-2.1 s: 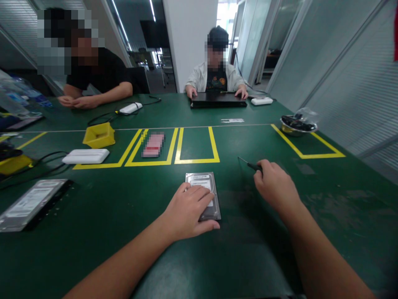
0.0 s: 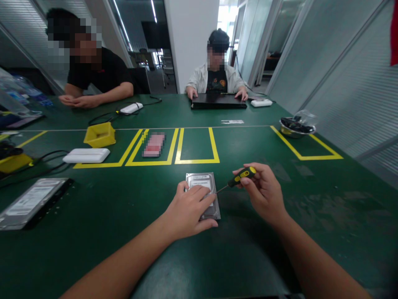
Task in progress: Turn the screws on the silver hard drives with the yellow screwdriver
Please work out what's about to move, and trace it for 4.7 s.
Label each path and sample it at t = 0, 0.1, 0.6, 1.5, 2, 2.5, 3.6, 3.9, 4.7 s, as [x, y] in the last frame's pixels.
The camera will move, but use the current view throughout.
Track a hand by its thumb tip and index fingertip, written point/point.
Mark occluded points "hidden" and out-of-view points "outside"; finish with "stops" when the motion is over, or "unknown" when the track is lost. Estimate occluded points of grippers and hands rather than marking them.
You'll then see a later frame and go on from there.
yellow and black screwdriver: [235, 181] [235, 181] [235, 182] [221, 182] [220, 184] [221, 181] [220, 180] stops
right hand: [242, 179]/[245, 168] [241, 179]/[245, 167] [240, 182]/[242, 168] [224, 182]/[214, 171] [220, 176]/[216, 176] [226, 174]/[221, 176] [226, 169]/[219, 174] [226, 168]/[218, 173] [229, 168]/[216, 171]

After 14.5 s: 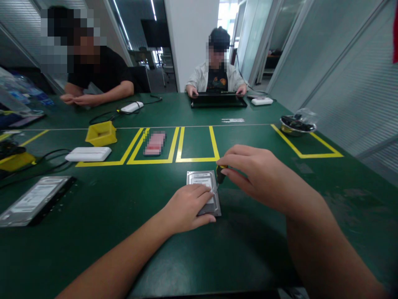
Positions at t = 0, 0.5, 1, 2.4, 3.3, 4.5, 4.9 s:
right hand: [225, 170]/[219, 170] [231, 167]/[221, 173] [226, 170]/[222, 172] [231, 167]/[220, 172] [225, 170]/[220, 169] [226, 170]/[222, 170] [224, 168]/[228, 168]

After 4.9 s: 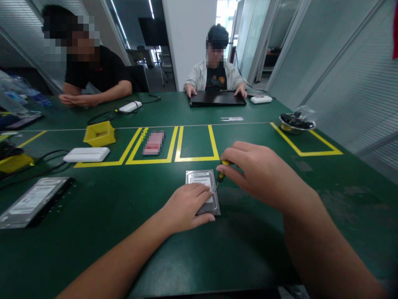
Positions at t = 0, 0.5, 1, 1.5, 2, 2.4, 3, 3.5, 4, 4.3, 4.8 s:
right hand: [222, 167]/[226, 167] [223, 167]/[221, 168] [226, 166]/[223, 170] [222, 167]/[219, 168] [223, 162]/[216, 163] stops

